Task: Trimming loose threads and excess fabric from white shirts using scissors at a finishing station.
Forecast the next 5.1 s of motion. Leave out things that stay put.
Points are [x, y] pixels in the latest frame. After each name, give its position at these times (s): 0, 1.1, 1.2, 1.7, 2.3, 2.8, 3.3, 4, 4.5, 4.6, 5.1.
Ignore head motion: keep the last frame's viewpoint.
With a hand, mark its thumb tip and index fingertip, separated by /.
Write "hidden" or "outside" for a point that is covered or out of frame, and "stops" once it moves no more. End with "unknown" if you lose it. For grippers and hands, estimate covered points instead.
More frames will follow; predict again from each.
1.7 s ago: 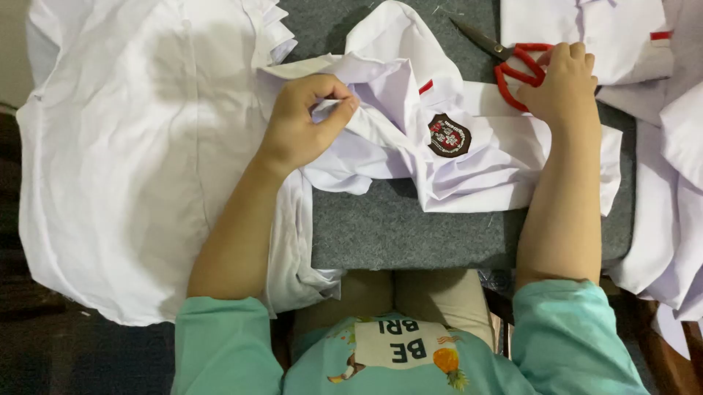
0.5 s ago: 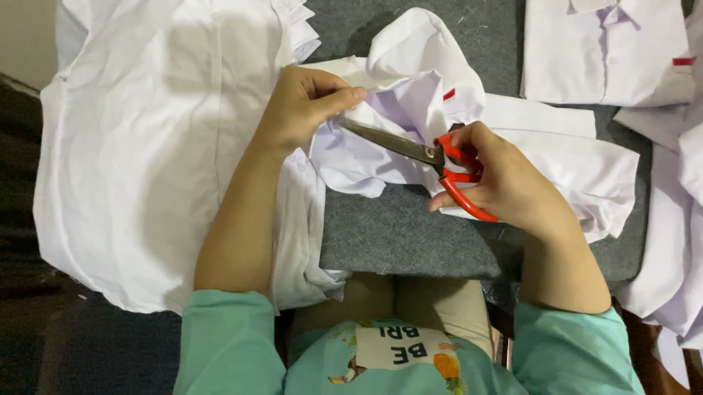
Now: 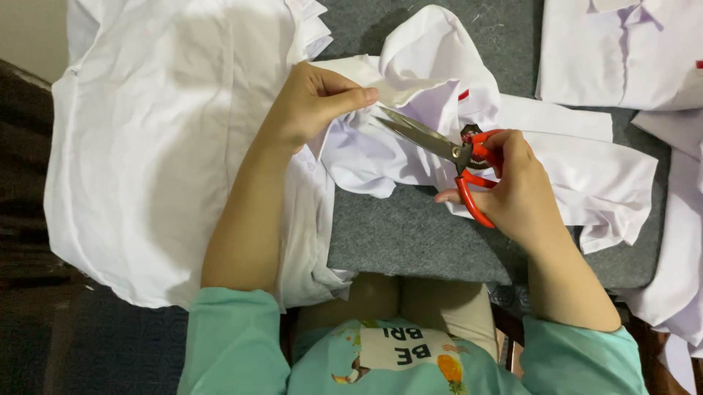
red-handled scissors: [461, 157] [466, 156] [466, 156] [466, 157] [486, 151] [494, 141] [458, 244] [395, 285] [390, 285] [390, 280] [392, 275]
white shirt with crest badge: [456, 134] [454, 137] [454, 137] [454, 136] [451, 140] [455, 145] stops
left hand: [376, 97]/[372, 107] [382, 104]/[356, 128] [382, 104]/[342, 126] [383, 106]/[355, 129] [384, 123]/[385, 125] [385, 179]/[386, 182] [369, 202]/[364, 201] [363, 185]/[365, 192] [362, 196]/[362, 198] [359, 195]/[359, 200] [361, 192]/[362, 195]
right hand: [444, 204]/[489, 151] [445, 176]/[494, 152] [445, 173]/[490, 156] [452, 172]/[491, 155] [468, 191]/[503, 168] [475, 181]/[505, 156] [477, 269]/[442, 274] [423, 282]/[375, 320] [423, 272]/[374, 322] [420, 267]/[375, 318] [427, 258]/[381, 312]

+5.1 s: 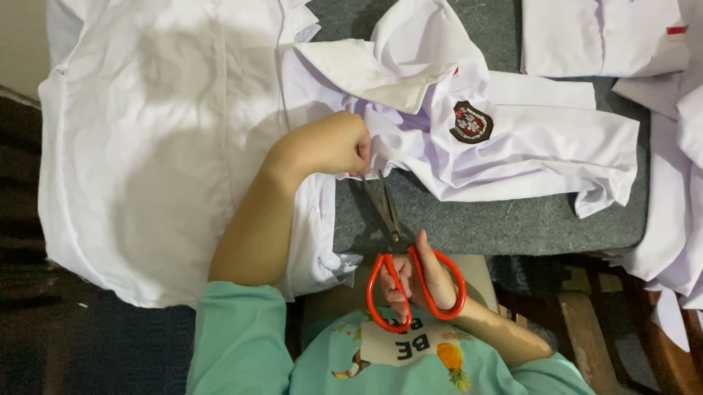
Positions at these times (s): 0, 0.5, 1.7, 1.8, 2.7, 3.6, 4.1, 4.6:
red-handled scissors: [399, 249] [398, 248] [401, 247] [408, 248] [537, 9] [543, 19] stops
white shirt with crest badge: [450, 125] [450, 126] [449, 123] [448, 122] [438, 123] [438, 120] [422, 113] [424, 118]
left hand: [362, 171]/[363, 174] [361, 172]/[361, 176] [366, 173]/[361, 176] [368, 164]/[365, 166] outside [371, 73]/[343, 56] [312, 31]/[280, 9] [288, 150]/[253, 135]
right hand: [430, 230]/[390, 287] [420, 231]/[391, 285] [419, 234]/[401, 285] [433, 238]/[412, 287] [532, 24]/[551, 25] [456, 58]/[458, 53] [504, 55]/[485, 31] [544, 193]/[556, 159]

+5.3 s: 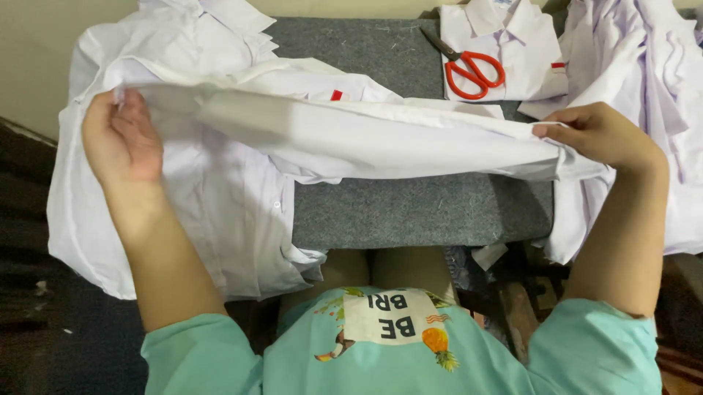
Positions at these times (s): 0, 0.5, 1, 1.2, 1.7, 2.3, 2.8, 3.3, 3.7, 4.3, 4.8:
white shirt with crest badge: [362, 132] [371, 136] [371, 138] [369, 136] [374, 134] [370, 141] [370, 137] [370, 135] [370, 135] [370, 145] [371, 150]
left hand: [122, 95]/[112, 98] [239, 112]/[164, 92] [274, 135]/[266, 134] [275, 127]/[266, 127] [275, 135]/[267, 128] [325, 177]/[323, 161] [327, 179]/[315, 149] [334, 184]/[332, 170] [309, 175]/[308, 162] [263, 194]/[262, 167] [259, 193]/[262, 172]
right hand: [538, 132]/[542, 145] [453, 153]/[451, 133] [470, 154]/[470, 142] [500, 159]/[506, 161] [430, 158]/[427, 149] [332, 175]/[330, 170] [346, 151]/[343, 151] [411, 27]/[421, 39] [428, 106]/[418, 85] [510, 196]/[516, 188] [510, 237]/[519, 239]

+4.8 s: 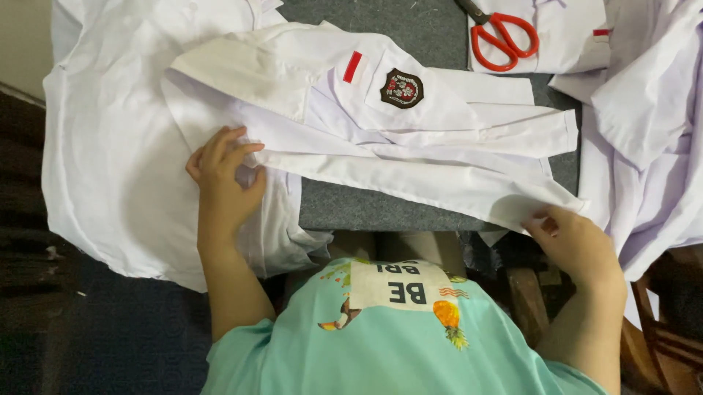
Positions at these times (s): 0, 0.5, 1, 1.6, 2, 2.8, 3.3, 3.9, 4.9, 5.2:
red-handled scissors: [487, 22] [487, 22] [487, 22] [487, 22] [487, 22] [487, 22] [487, 22] [487, 22] [487, 23] [509, 16]
white shirt with crest badge: [382, 126] [381, 126] [379, 127] [381, 133] [381, 136] [362, 124] [377, 125] stops
left hand: [260, 171]/[263, 150] [299, 122]/[298, 79] [350, 184]/[356, 167] [348, 209]/[336, 209] [334, 161]/[319, 99] [159, 42]/[173, 31] [235, 153]/[256, 106] [417, 152]/[418, 145] [413, 148]/[412, 149] [410, 154]/[411, 153]
right hand: [526, 223]/[535, 225] [476, 187]/[479, 155] [452, 231]/[453, 229] [471, 214]/[477, 207] [532, 193]/[548, 198] [579, 173]/[587, 161] [509, 138]/[505, 118] [547, 154]/[549, 154] [486, 41]/[500, 26] [503, 37]/[516, 39]

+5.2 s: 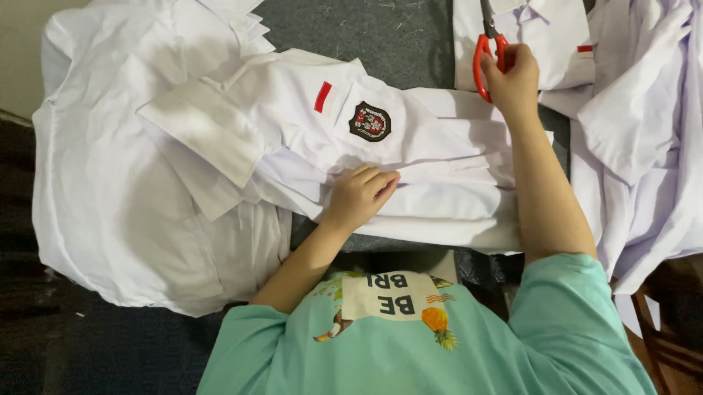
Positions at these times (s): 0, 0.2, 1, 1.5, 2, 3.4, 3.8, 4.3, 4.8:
red-handled scissors: [491, 37] [507, 89] [451, 235] [458, 223] [457, 216] [470, 220] [478, 227] [500, 90] [479, 57]
left hand: [395, 177]/[396, 176] [388, 182]/[391, 179] [390, 180]/[389, 179] [390, 180]/[389, 179] [390, 181]/[389, 180] [384, 183]/[384, 184] [384, 192]/[385, 190] [369, 26]/[362, 34] [325, 7]/outside
right hand: [487, 57]/[500, 58] [492, 116]/[491, 114] [466, 254]/[451, 256] [460, 235]/[468, 251] [454, 227]/[469, 245] [473, 250]/[480, 244] [491, 258]/[484, 250] [486, 114]/[513, 124] [465, 71]/[491, 76]

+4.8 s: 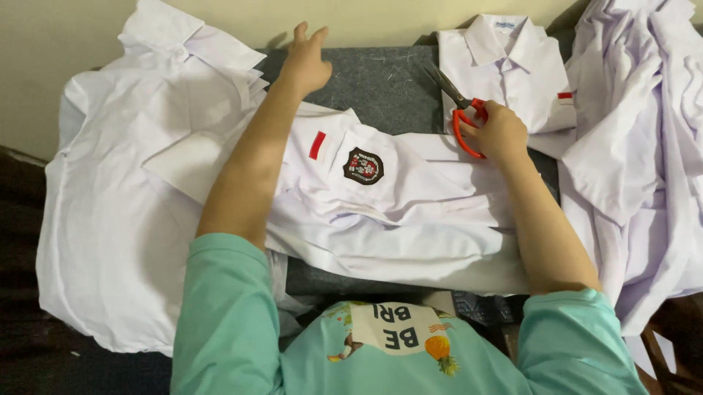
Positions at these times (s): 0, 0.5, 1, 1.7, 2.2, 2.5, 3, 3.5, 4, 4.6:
white shirt with crest badge: [357, 197] [357, 197] [360, 199] [342, 207] [340, 205] [338, 208] [342, 185] [346, 183] [358, 196] [355, 203]
left hand: [323, 64]/[325, 31] [273, 182]/[255, 133] [223, 171]/[195, 152] [148, 172]/[124, 149] [154, 251]/[135, 259] [169, 252]/[169, 270] [155, 172]/[164, 175] [200, 186]/[186, 175] [231, 263]/[230, 262] [253, 220]/[246, 177]
right hand: [455, 119]/[480, 122] [481, 125]/[493, 106] [514, 210]/[508, 202] [539, 204]/[539, 191] [512, 299]/[518, 303] [570, 302]/[555, 297] [567, 202]/[546, 192] [533, 200]/[551, 186] [599, 213]/[612, 200] [320, 288]/[295, 264]

